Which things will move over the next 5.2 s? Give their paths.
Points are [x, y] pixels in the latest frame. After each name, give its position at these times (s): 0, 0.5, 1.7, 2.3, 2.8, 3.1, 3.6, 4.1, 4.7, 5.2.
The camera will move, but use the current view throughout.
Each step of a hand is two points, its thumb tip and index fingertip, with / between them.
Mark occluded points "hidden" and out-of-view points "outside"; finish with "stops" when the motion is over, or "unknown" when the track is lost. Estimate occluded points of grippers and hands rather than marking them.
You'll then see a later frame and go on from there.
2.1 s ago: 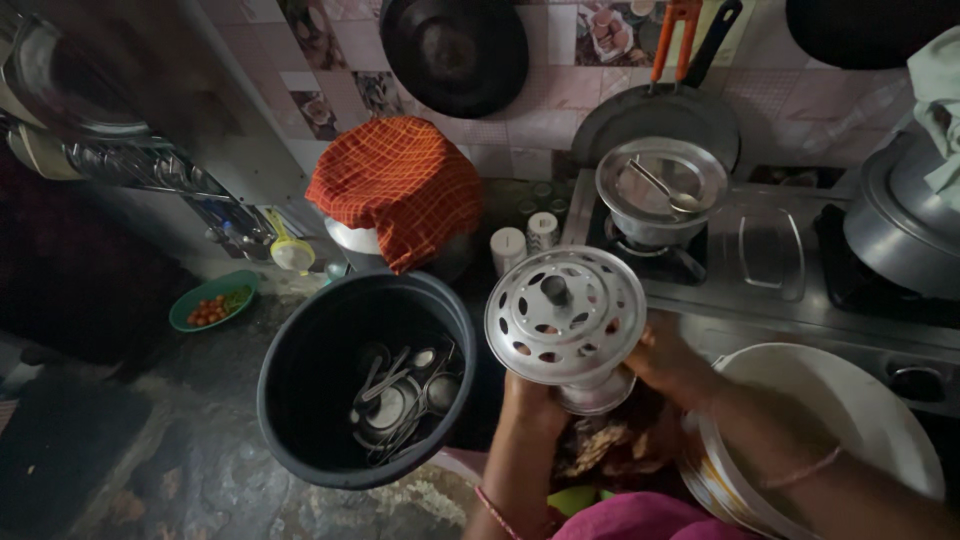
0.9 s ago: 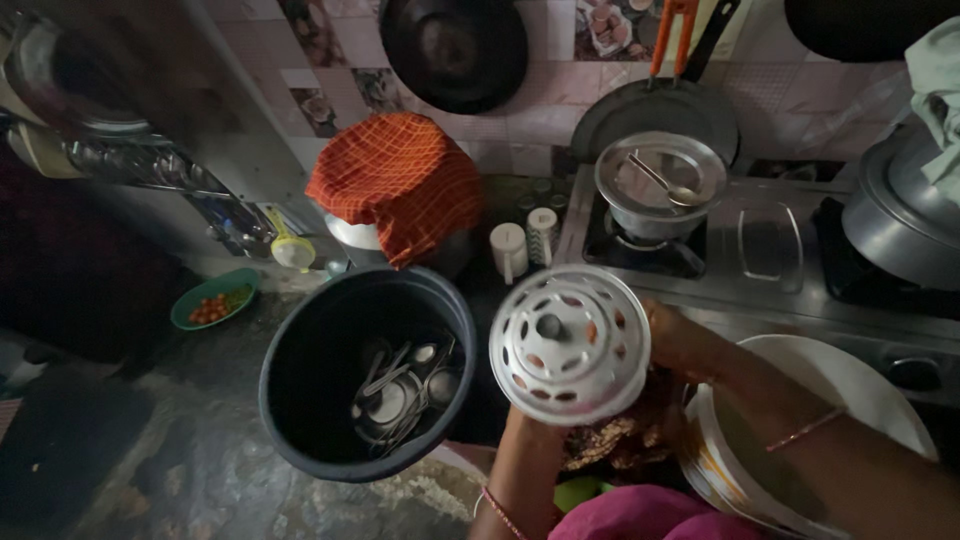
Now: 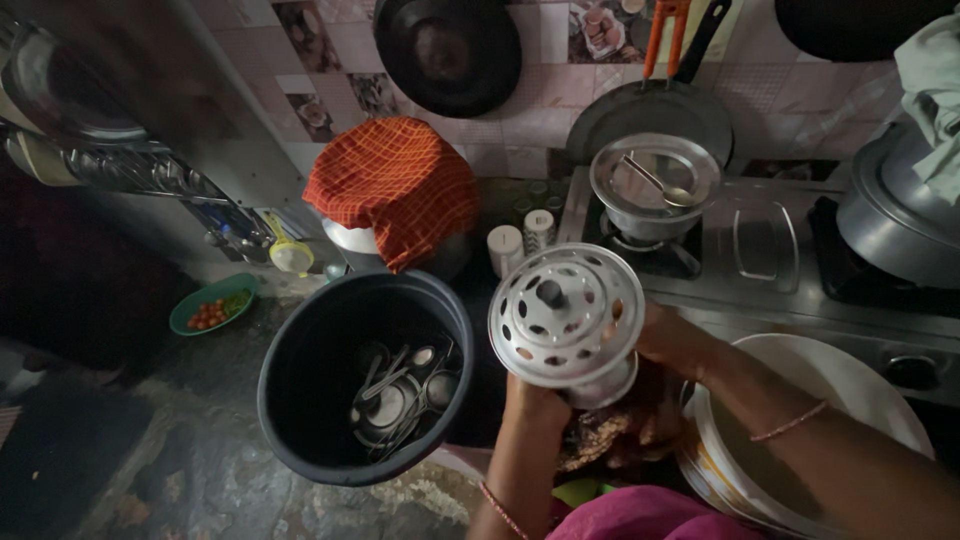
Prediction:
steel spoon stand with perforated top: [574, 328] [570, 311] [593, 351] [562, 320] [539, 338] [565, 337] [569, 351] [564, 351] [526, 343] [526, 341]
brown patterned cloth: [627, 423] [617, 426] [638, 441] [614, 439] [626, 404] [619, 419] [622, 428] [607, 438] [603, 433] [632, 407]
left hand: [545, 311]/[569, 299] [533, 315]/[570, 310] [572, 321]/[590, 317] [535, 325]/[549, 322] [549, 338]/[560, 342] [573, 333]/[576, 328] [575, 338]/[577, 335] [559, 337]/[566, 335] [525, 325]/[533, 322] [526, 328]/[533, 325]
right hand: [598, 330]/[581, 308] [607, 320]/[596, 310] [622, 349]/[602, 332] [595, 339]/[584, 334] [663, 293]/[655, 295] [659, 294]/[647, 291] [646, 299]/[634, 289] [624, 377]/[607, 364] [631, 379]/[622, 376] [662, 341]/[656, 333]

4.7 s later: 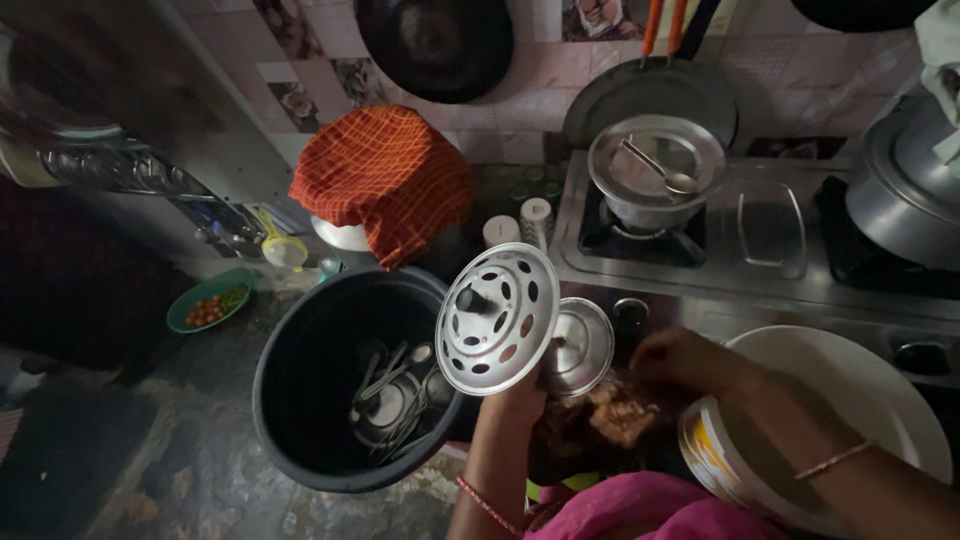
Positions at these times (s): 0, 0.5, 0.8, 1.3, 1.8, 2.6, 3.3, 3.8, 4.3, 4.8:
steel spoon stand with perforated top: [528, 330] [528, 329] [532, 331] [534, 331] [568, 362] [568, 365] [564, 354] [567, 339] [575, 350] [583, 325]
brown patterned cloth: [607, 420] [637, 396] [637, 383] [657, 386] [652, 358] [667, 394] [642, 420] [627, 426] [625, 440] [624, 422]
left hand: [528, 312]/[535, 309] [528, 315]/[535, 312] [524, 315]/[531, 312] [524, 314]/[532, 309] [562, 320]/[575, 314] [561, 325]/[574, 319] [561, 325]/[575, 318] [565, 327]/[576, 317] [573, 325]/[602, 324] [546, 317]/[574, 305]
right hand: [636, 365]/[626, 362] [668, 328]/[662, 319] [675, 307]/[668, 301] [703, 285]/[690, 282] [601, 331]/[588, 299] [657, 357]/[613, 343] [637, 366]/[626, 342] [645, 365]/[642, 344] [624, 346]/[609, 324] [628, 352]/[629, 330]

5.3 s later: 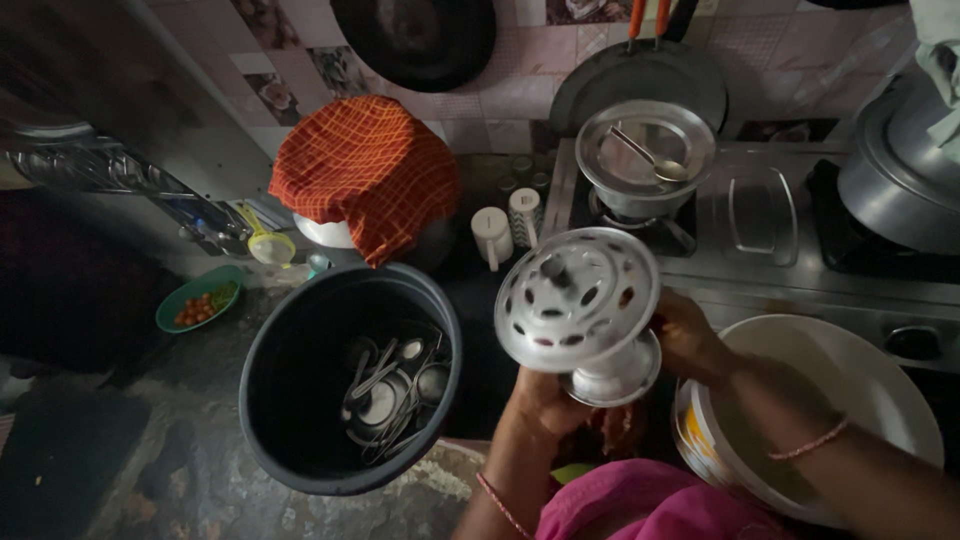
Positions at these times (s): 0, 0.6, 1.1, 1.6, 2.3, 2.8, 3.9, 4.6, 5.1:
steel spoon stand with perforated top: [588, 321] [574, 297] [611, 314] [581, 307] [571, 291] [488, 269] [522, 319] [533, 319] [525, 271]
brown patterned cloth: [618, 424] [615, 410] [612, 425] [608, 414] [602, 406] [547, 389] [545, 412] [533, 421] [556, 414]
left hand: [566, 317]/[603, 317] [539, 311]/[563, 295] [566, 309]/[606, 310] [542, 319]/[571, 308] [510, 326]/[544, 300] [443, 310]/[470, 287] [464, 350]/[488, 336] [485, 349]/[506, 338] [461, 289]/[480, 287]
right hand: [615, 342]/[610, 305] [612, 334]/[609, 310] [623, 338]/[612, 304] [594, 337]/[598, 300] [592, 365]/[600, 342] [618, 339]/[601, 316] [547, 332]/[551, 315] [517, 329]/[529, 304] [560, 352]/[570, 341]

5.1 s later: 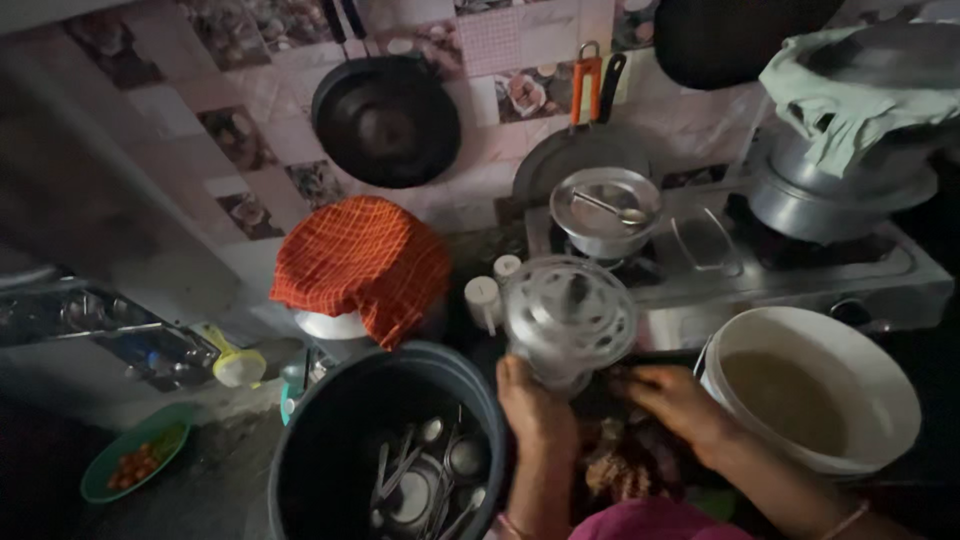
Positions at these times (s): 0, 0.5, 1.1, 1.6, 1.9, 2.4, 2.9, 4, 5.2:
steel spoon stand with perforated top: [567, 322] [612, 383] [590, 348] [629, 410] [615, 386] [602, 345] [650, 413] [682, 433] [658, 407]
brown patterned cloth: [627, 453] [662, 471] [643, 453] [717, 401] [684, 429] [584, 418] [619, 337] [635, 404] [645, 385]
left hand: [513, 352]/[528, 346] [546, 347]/[561, 345] [529, 367]/[562, 349] [578, 379]/[604, 366] [558, 368]/[590, 357] [534, 370]/[552, 355] [592, 382]/[602, 370] [605, 389]/[604, 389] [587, 373]/[583, 365]
right hand: [614, 391]/[616, 380] [655, 407]/[639, 396] [639, 434]/[601, 389] [620, 350]/[598, 341] [604, 374]/[587, 358] [598, 435]/[586, 410] [636, 344]/[619, 325] [607, 383]/[591, 372] [611, 350]/[602, 340]

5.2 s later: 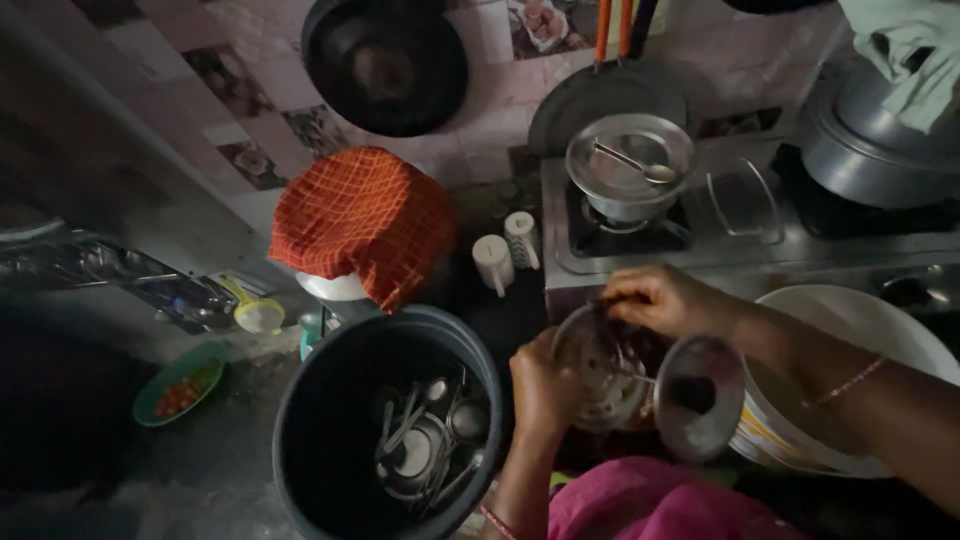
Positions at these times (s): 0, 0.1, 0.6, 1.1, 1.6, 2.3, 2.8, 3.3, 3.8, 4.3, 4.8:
steel spoon stand with perforated top: [650, 380] [658, 392] [657, 415] [634, 365] [618, 356] [623, 366] [621, 413] [611, 332] [621, 389] [597, 318] [579, 309]
brown patterned cloth: [641, 353] [646, 359] [664, 387] [633, 421] [601, 423] [619, 305] [618, 324] [605, 416] [632, 313] [601, 415] [601, 413]
left hand: [577, 341]/[574, 331] [588, 342]/[586, 336] [601, 363]/[586, 368] [559, 319]/[554, 331] [550, 316]/[557, 313] [557, 311]/[560, 314] [581, 341]/[586, 329] [529, 298]/[539, 290] [575, 336]/[570, 326] [517, 298]/[528, 294] [501, 298]/[514, 292]
right hand: [608, 315]/[599, 304] [613, 330]/[605, 319] [612, 346]/[604, 337] [620, 321]/[606, 307] [612, 318]/[602, 311] [617, 300]/[607, 290] [607, 333]/[602, 319] [615, 323]/[603, 314] [613, 322]/[606, 319] [644, 299]/[626, 292] [609, 333]/[609, 314]

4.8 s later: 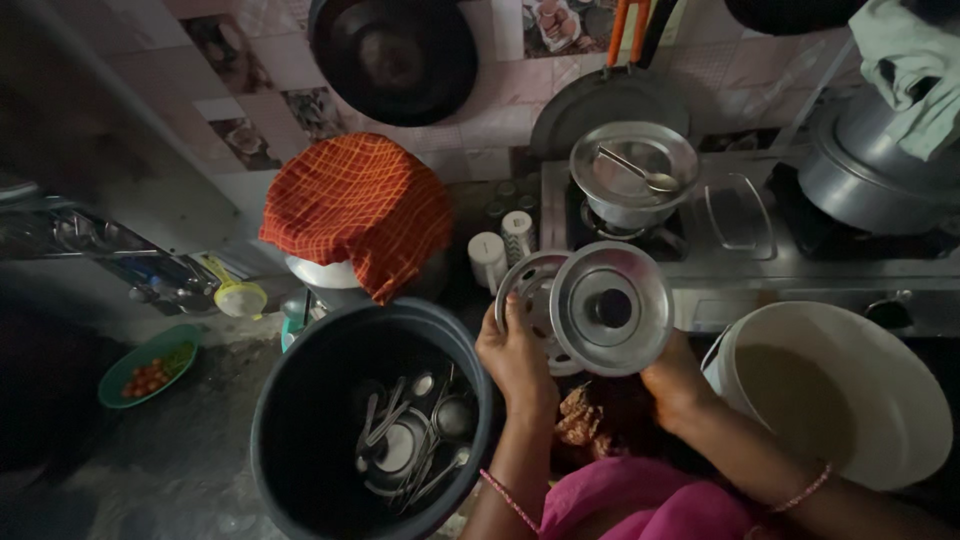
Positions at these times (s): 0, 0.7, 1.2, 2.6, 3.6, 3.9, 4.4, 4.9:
steel spoon stand with perforated top: [588, 312] [572, 305] [583, 317] [599, 319] [592, 307] [579, 320] [578, 329] [534, 301]
brown patterned cloth: [600, 417] [664, 367] [651, 378] [655, 378] [615, 423] [639, 414] [652, 387] [614, 406]
left hand: [510, 295]/[522, 291] [503, 294]/[507, 290] [513, 300]/[517, 294] [535, 300]/[577, 293] [546, 282]/[612, 262] [549, 278]/[601, 265] [563, 285]/[607, 282] [554, 272]/[589, 258]
right hand: [614, 337]/[614, 319] [732, 257]/[717, 248] [673, 244]/[670, 229] [705, 258]/[696, 257] [606, 373]/[578, 346] [661, 382]/[636, 364] [633, 354]/[609, 314] [622, 393]/[600, 337]

